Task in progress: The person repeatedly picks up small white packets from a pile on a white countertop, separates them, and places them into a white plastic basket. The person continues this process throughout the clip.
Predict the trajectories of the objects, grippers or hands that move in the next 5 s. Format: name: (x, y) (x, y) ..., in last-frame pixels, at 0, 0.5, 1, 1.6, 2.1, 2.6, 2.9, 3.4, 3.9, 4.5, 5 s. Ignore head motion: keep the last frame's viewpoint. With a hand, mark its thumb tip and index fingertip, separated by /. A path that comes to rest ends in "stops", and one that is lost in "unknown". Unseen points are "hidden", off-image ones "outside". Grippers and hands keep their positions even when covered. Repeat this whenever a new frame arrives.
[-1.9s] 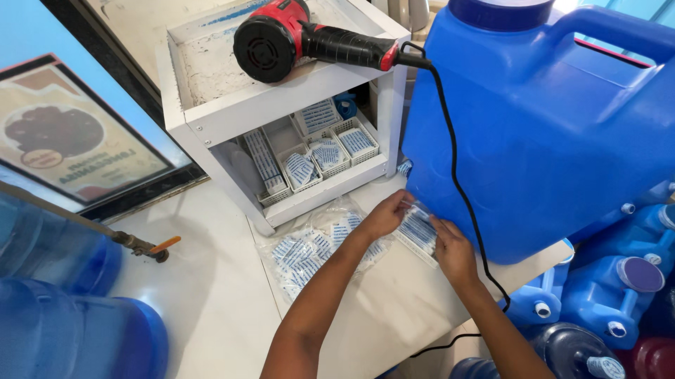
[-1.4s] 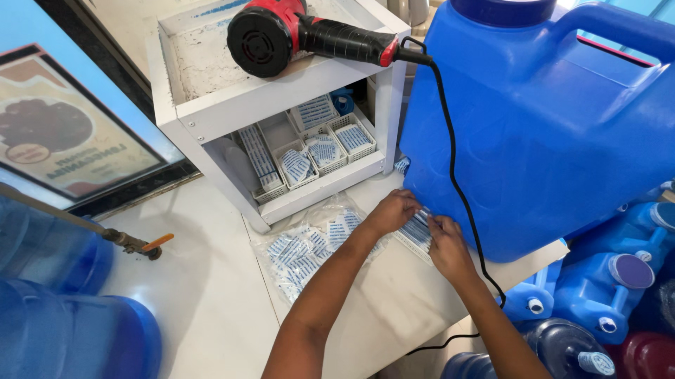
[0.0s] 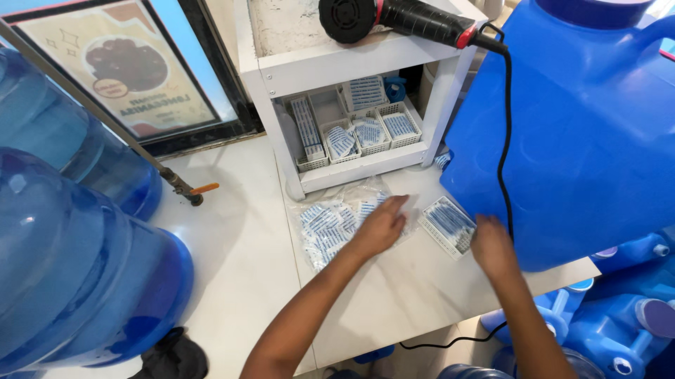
small stack of white and blue packets: (449, 217) (462, 224) (456, 224) (452, 216) stops
clear plastic bag of packets: (340, 225) (340, 225) (340, 225) (340, 225) (340, 225) (347, 228) (349, 231) (349, 233) (347, 237) stops
bunch of white and blue packets: hidden hidden hidden hidden hidden hidden hidden hidden hidden (361, 215) (340, 198)
left hand: (405, 215)/(406, 197) (466, 211)/(464, 198) (464, 207)/(458, 205) (453, 192)/(457, 184) (390, 185)/(394, 176) (338, 262)/(334, 239) (340, 263)/(336, 241) (339, 265)/(337, 244) (336, 264)/(338, 248) (340, 261)/(337, 244) (332, 218)/(330, 211)
right hand: (480, 228)/(474, 218) (476, 229)/(476, 221) (453, 234)/(464, 217) (479, 244)/(487, 219) (427, 222)/(418, 208) (366, 222)/(355, 214) (369, 231)/(361, 221) (374, 239)/(356, 224) (372, 240)/(362, 236) (359, 208)/(357, 202) (346, 193)/(348, 185)

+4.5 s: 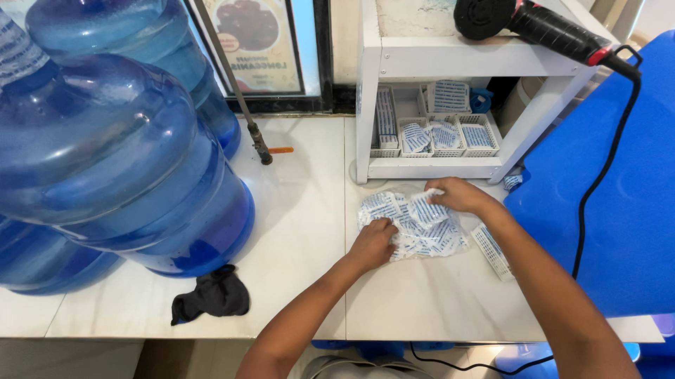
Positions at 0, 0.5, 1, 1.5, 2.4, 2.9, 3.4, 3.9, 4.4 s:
bunch of white and blue packets: (427, 208) (415, 185) (401, 197) (398, 210) (405, 210) (399, 210) (396, 221) (388, 242) (391, 220)
left hand: (396, 246)/(397, 229) (402, 203)/(400, 196) (383, 204)/(384, 197) (373, 210)/(373, 199) (354, 189)/(360, 179) (382, 210)/(398, 191) (373, 222)/(388, 208) (381, 256)/(384, 231) (382, 223)/(382, 215)
right hand: (427, 201)/(426, 195) (423, 182)/(426, 176) (411, 194)/(417, 184) (405, 214)/(405, 207) (410, 209)/(409, 208) (407, 212)/(409, 206) (412, 230)/(413, 210) (406, 253)/(394, 237) (402, 229)/(401, 215)

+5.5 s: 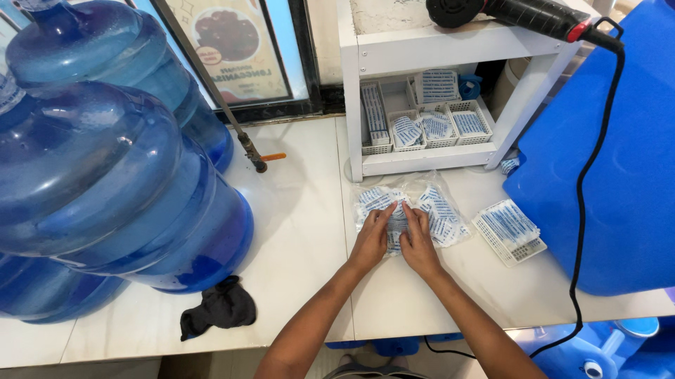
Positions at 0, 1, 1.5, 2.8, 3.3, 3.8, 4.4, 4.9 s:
bunch of white and blue packets: (398, 221) (394, 221) (419, 218) (398, 220) (403, 212) (397, 222) (407, 225) (403, 223)
white packet with blue print: hidden (379, 222) (411, 121) (408, 131) stops
left hand: (384, 230)/(395, 204) (381, 224)/(374, 225) (413, 126)/(414, 115) (387, 220)/(391, 206) (390, 211)/(376, 194) (385, 228)/(383, 210) (388, 233)/(405, 212) (391, 223)/(400, 210)
right hand: (406, 236)/(405, 206) (411, 226)/(409, 220) (424, 220)/(421, 212) (408, 229)/(407, 212) (411, 222)/(413, 210) (409, 232)/(403, 216) (413, 240)/(421, 209) (421, 228)/(424, 217)

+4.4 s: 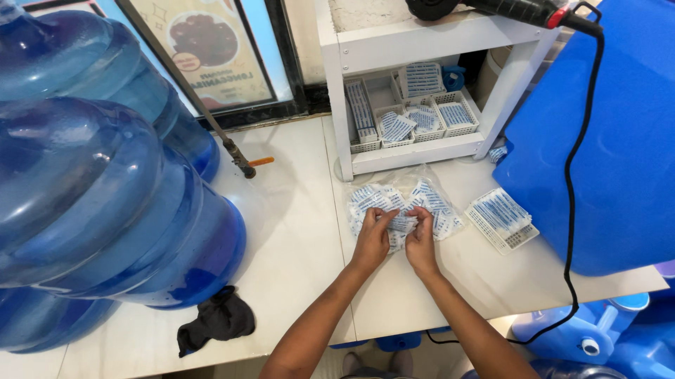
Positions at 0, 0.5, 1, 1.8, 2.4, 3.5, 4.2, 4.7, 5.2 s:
bunch of white and blue packets: (401, 222) (397, 220) (385, 209) (371, 190) (383, 210) (393, 214) (393, 215) (384, 215) (392, 215)
white packet with blue print: hidden hidden (420, 203) (419, 116) stops
left hand: (382, 231)/(398, 210) (385, 221)/(393, 207) (371, 212)/(376, 198) (358, 200)/(357, 185) (368, 219)/(377, 202) (376, 228)/(388, 200) (385, 217)/(376, 195) (351, 191)/(377, 177) (366, 187)/(390, 188)
right hand: (408, 237)/(413, 205) (416, 224)/(418, 212) (408, 223)/(417, 200) (417, 132)/(409, 119) (394, 220)/(388, 189) (402, 228)/(398, 201) (398, 221)/(401, 206) (395, 220)/(389, 210) (398, 221)/(396, 209)

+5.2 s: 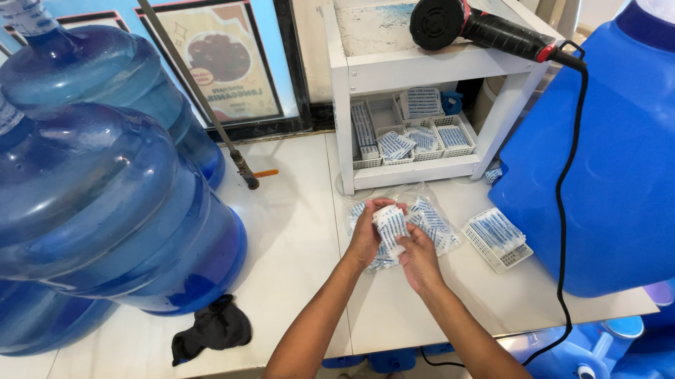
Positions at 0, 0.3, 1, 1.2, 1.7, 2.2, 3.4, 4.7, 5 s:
bunch of white and blue packets: (391, 227) (411, 233) (417, 237) (489, 226) (530, 222) (522, 224) (498, 225) stops
left hand: (368, 199)/(391, 201) (403, 228)/(406, 201) (403, 236)/(417, 222) (452, 218)/(464, 212) (506, 183)/(511, 181) (515, 205)/(522, 205) (435, 192)/(446, 182) (373, 253)/(382, 241) (372, 253)/(382, 241)
right hand: (397, 234)/(395, 222) (420, 237)/(418, 224) (430, 241)/(426, 231) (488, 234)/(497, 222) (503, 218)/(523, 220) (500, 230)/(513, 218) (494, 221)/(485, 209) (425, 235)/(414, 233) (425, 221)/(420, 215)

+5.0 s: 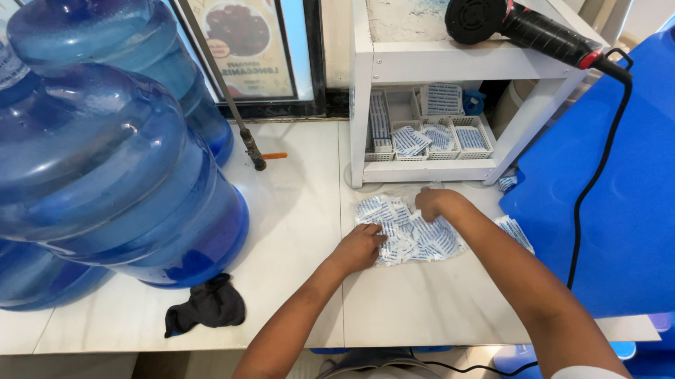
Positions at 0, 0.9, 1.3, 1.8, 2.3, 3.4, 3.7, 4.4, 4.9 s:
clear plastic bag of packets: (407, 228) (408, 229) (409, 229) (411, 227) (410, 223) (408, 225) (413, 226) (415, 235) (409, 244)
white packet with blue print: hidden hidden (414, 218) (470, 157) (474, 131) (480, 138) stops
handful of white and blue packets: hidden hidden hidden hidden hidden hidden hidden (442, 226) (425, 217)
left hand: (375, 249)/(386, 238) (377, 251)/(386, 239) (387, 238)/(391, 227) (420, 222)/(417, 216) (431, 223)/(423, 212) (446, 221)/(444, 218) (452, 220)/(447, 216) (447, 223)/(440, 210) (423, 213)/(426, 201)
right hand: (433, 223)/(428, 216) (432, 234)/(425, 217) (417, 227)/(415, 218) (460, 154)/(468, 141) (485, 121)/(483, 103) (461, 251)/(460, 235) (464, 253)/(464, 238) (464, 255)/(468, 238) (448, 220)/(458, 204)

